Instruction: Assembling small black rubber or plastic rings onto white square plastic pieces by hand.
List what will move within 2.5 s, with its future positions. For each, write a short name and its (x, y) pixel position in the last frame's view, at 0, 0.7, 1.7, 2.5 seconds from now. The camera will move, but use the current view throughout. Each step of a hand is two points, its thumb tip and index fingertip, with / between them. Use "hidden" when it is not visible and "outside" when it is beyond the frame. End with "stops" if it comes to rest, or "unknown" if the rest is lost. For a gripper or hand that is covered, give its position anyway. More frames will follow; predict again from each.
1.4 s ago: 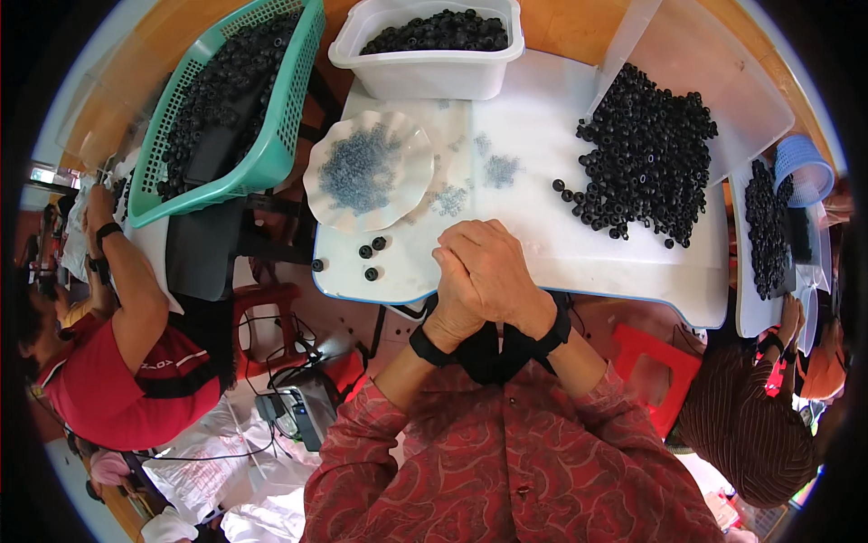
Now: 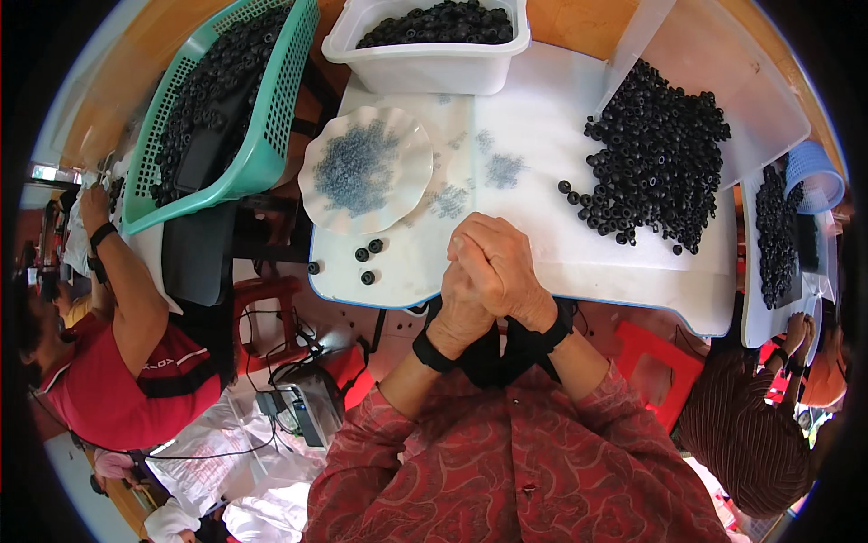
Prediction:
left hand: (501, 270)/(490, 250) (496, 255)/(502, 235) (483, 255)/(496, 221) (447, 250)/(452, 228)
right hand: (463, 266)/(465, 250) (516, 247)/(507, 231) (519, 250)/(504, 241) (516, 248)/(509, 234)

